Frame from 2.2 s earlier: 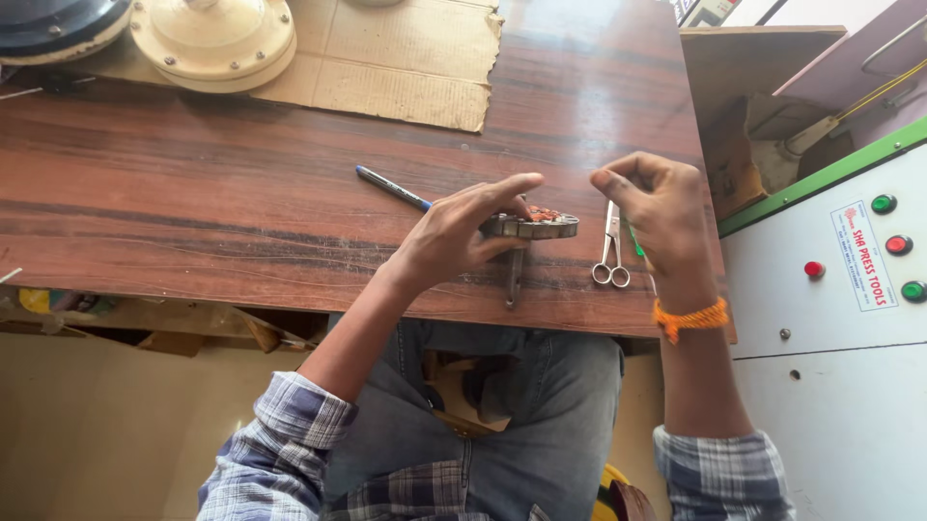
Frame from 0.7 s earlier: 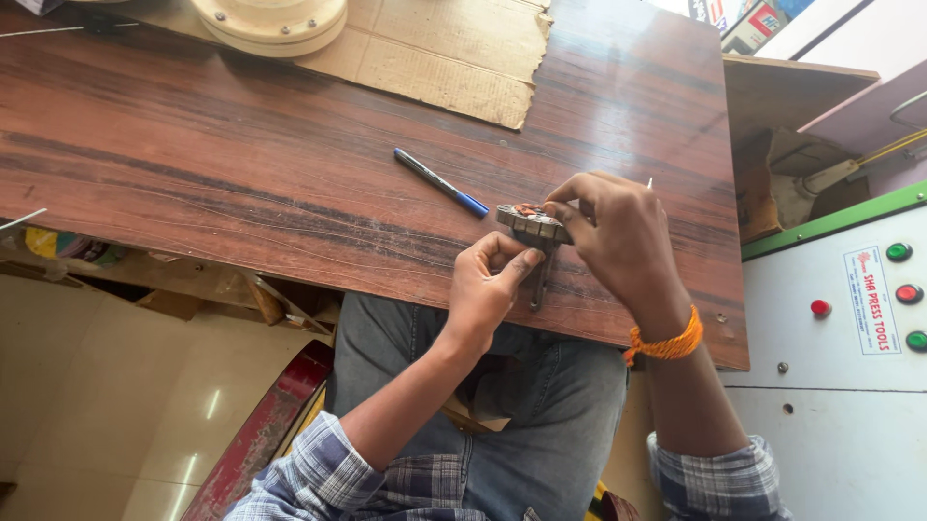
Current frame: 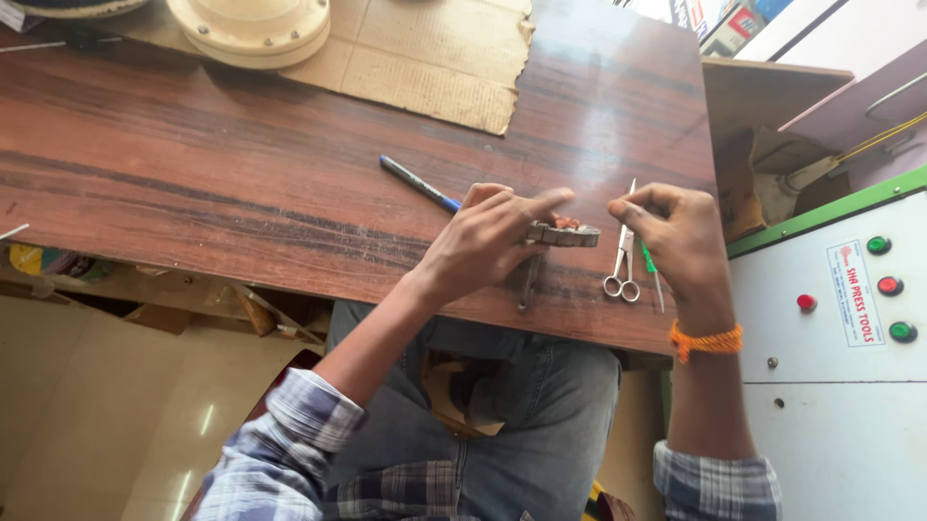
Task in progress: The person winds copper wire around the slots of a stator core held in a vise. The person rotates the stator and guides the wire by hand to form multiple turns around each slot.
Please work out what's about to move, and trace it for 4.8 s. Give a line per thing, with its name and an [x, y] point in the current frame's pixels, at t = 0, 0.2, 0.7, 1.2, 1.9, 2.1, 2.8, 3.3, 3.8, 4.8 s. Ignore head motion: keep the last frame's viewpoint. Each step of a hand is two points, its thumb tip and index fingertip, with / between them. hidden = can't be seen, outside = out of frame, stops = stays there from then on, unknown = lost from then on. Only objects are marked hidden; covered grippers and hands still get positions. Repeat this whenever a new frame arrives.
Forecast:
thin copper wire: [604, 210] [596, 231] [573, 267] [559, 243] [540, 207] [557, 197] [574, 243] hidden hidden hidden
left hand: [546, 254]/[562, 187] [539, 254]/[552, 172] [544, 249]/[557, 188] [541, 276]/[553, 268] [533, 248]/[528, 259] [540, 240]/[535, 247] [537, 250]/[563, 185] [533, 251]/[569, 219] [535, 287]/[527, 281] [543, 254]/[542, 233]
right hand: [614, 210]/[617, 210] [612, 235]/[607, 234] [588, 276]/[587, 273] [551, 305]/[547, 299] [547, 201]/[554, 200] [566, 191]/[570, 187] [587, 251]/[583, 246] [548, 292]/[542, 285] [570, 283]/[578, 275] [599, 196]/[608, 191]

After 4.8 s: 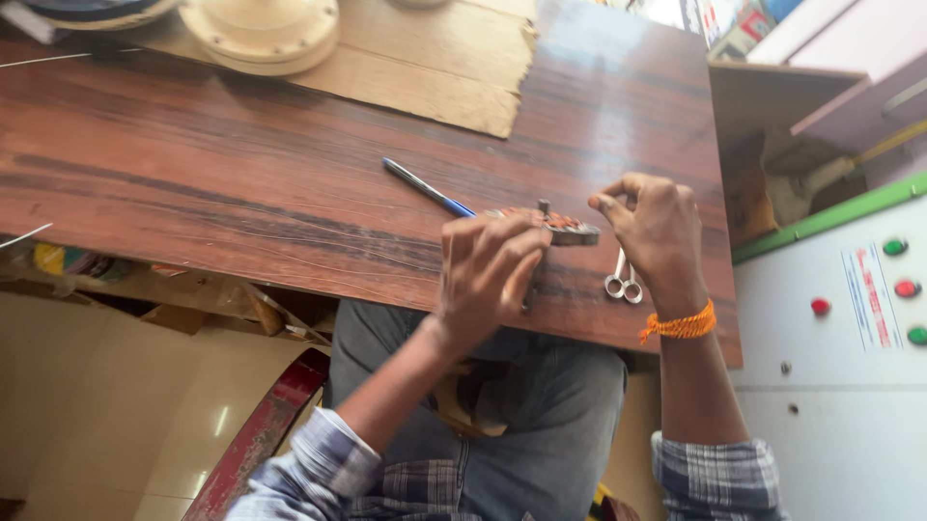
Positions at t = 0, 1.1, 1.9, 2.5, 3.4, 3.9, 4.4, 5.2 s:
thin copper wire: hidden hidden [549, 258] [553, 200] [574, 214] [586, 227] [561, 252] [528, 285]
left hand: [537, 254]/[536, 233] [534, 247]/[572, 221] [520, 259]/[516, 254] [531, 237]/[530, 243] [536, 251]/[529, 233] [530, 244]/[555, 198] [534, 241]/[550, 216] [504, 247]/[523, 221]
right hand: [595, 198]/[604, 193] [552, 291]/[539, 279] [557, 263]/[566, 260] [560, 194]/[567, 189] [581, 209]/[584, 208] [605, 231]/[599, 231] [565, 289]/[567, 284] [538, 302]/[535, 293]

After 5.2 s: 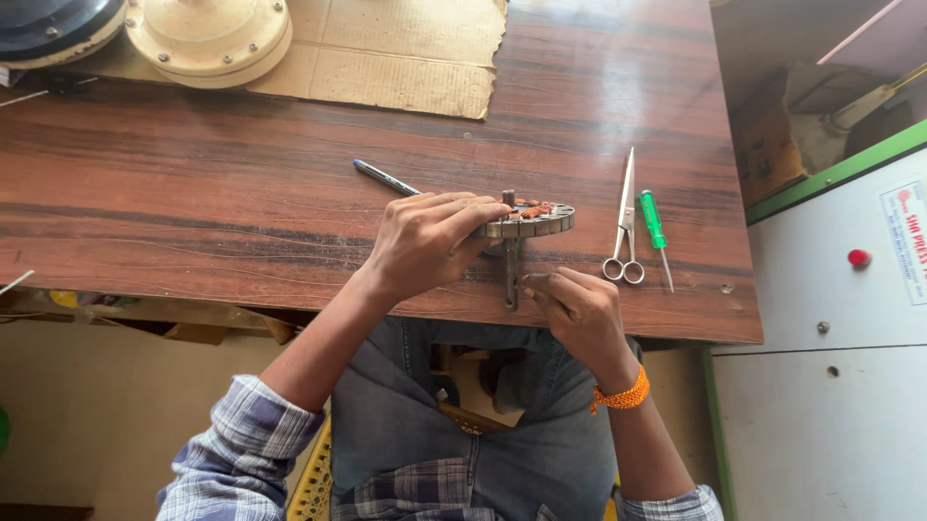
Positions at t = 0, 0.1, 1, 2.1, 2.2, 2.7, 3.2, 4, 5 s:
thin copper wire: [519, 272] [518, 271] [531, 274] hidden hidden [508, 206] [535, 184] [550, 188] hidden
left hand: [488, 237]/[502, 208] [480, 243]/[496, 212] [488, 223]/[502, 194] [514, 279]/[519, 261] [511, 286]/[514, 272] [512, 251]/[508, 259] [522, 228]/[521, 229] [520, 247]/[539, 185] [509, 245]/[529, 204]
right hand: [532, 289]/[527, 280] [529, 290]/[526, 281] [545, 293]/[536, 284] [556, 309]/[542, 285] [564, 300]/[558, 280] [521, 200]/[525, 195] [545, 173]/[551, 167] [562, 174]/[564, 169] [539, 279]/[535, 273]

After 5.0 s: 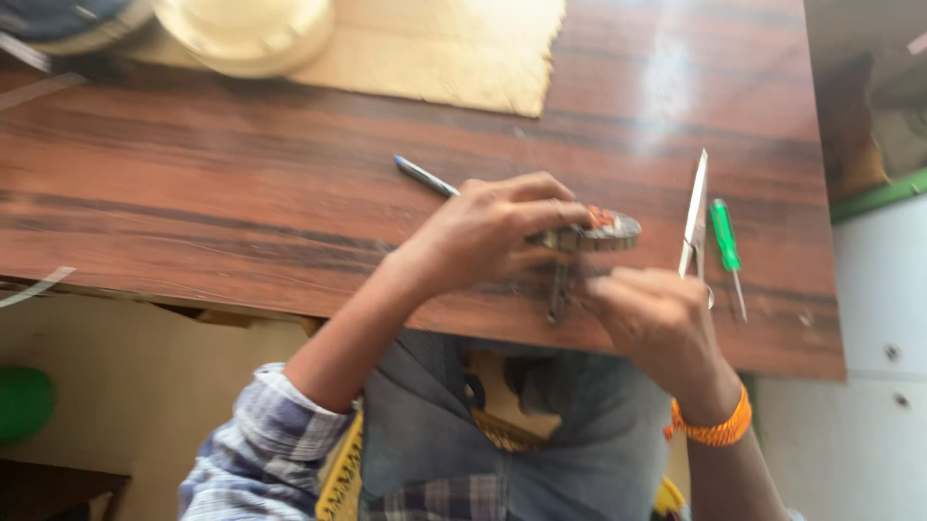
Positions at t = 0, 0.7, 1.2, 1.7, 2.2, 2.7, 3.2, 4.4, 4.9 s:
metal stator core with copper windings: [579, 230] [564, 228] [564, 224] [569, 226] [561, 215] [561, 215] [565, 216] [566, 225] [569, 225]
left hand: [561, 255]/[587, 212] [547, 257]/[590, 216] [542, 245]/[591, 194] [534, 239]/[592, 202] [542, 303]/[584, 280] [555, 274]/[553, 261] [556, 234]/[556, 238] [557, 240]/[587, 202] [549, 246]/[593, 200]
right hand: [591, 293]/[587, 286] [576, 310]/[562, 292] [574, 306]/[558, 287] [553, 304]/[555, 298] [559, 317]/[566, 308] [610, 259]/[613, 254] [605, 165]/[608, 162] [575, 298]/[573, 285] [575, 298]/[563, 288]

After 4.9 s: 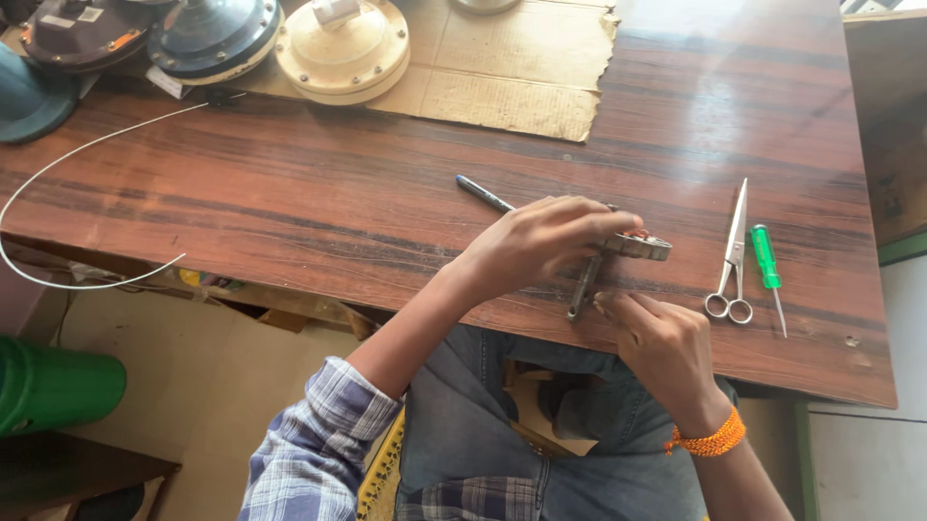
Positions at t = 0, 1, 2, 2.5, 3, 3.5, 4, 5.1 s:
thin copper wire: hidden hidden [618, 213] [649, 195] [696, 235] hidden hidden [674, 205]
left hand: [594, 262]/[638, 218] [575, 300]/[603, 287] [599, 253]/[600, 251] [594, 256]/[592, 256] [600, 265]/[636, 209] [602, 263]/[635, 225] [588, 297]/[597, 284] [602, 266]/[604, 253]
right hand: [617, 313]/[606, 303] [624, 328]/[611, 311] [629, 200]/[635, 200] [658, 181]/[668, 183] [719, 231]/[719, 230] [589, 324]/[598, 318] [616, 341]/[617, 337] [687, 192]/[693, 190]

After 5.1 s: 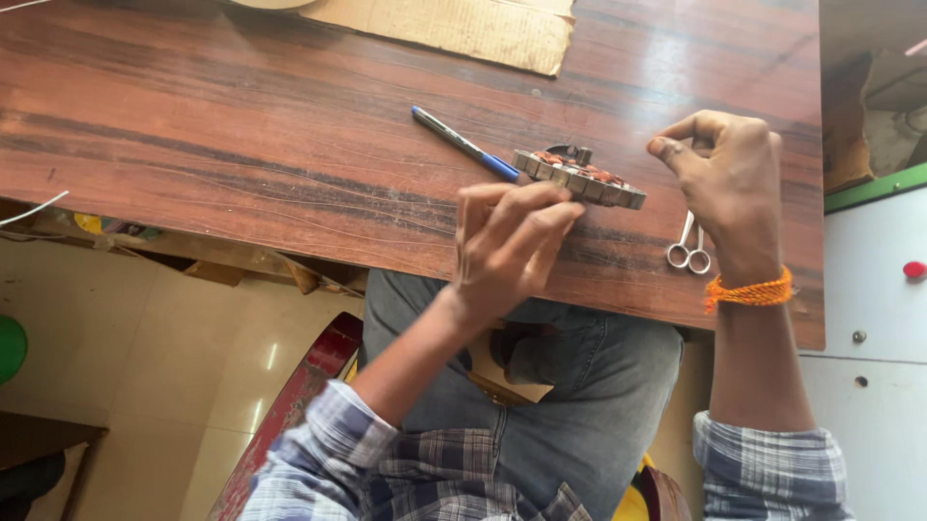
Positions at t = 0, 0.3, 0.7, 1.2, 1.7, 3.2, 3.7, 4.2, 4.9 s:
thin copper wire: [642, 151] [698, 167] hidden hidden hidden [591, 147] [653, 160] [614, 214] hidden
left hand: [570, 212]/[575, 197] [568, 197]/[615, 155] [574, 202]/[595, 166] [567, 200]/[585, 167] [557, 207]/[571, 169] [577, 209]/[578, 210] [582, 197]/[573, 185] [577, 205]/[605, 161] [563, 240]/[570, 237]
right hand: [656, 137]/[662, 134] [711, 164]/[714, 162] [606, 279]/[599, 266] [566, 268]/[557, 258] [550, 283]/[539, 273] [612, 141]/[600, 135] [675, 155]/[671, 152] [640, 242]/[633, 235] [591, 271]/[592, 264]

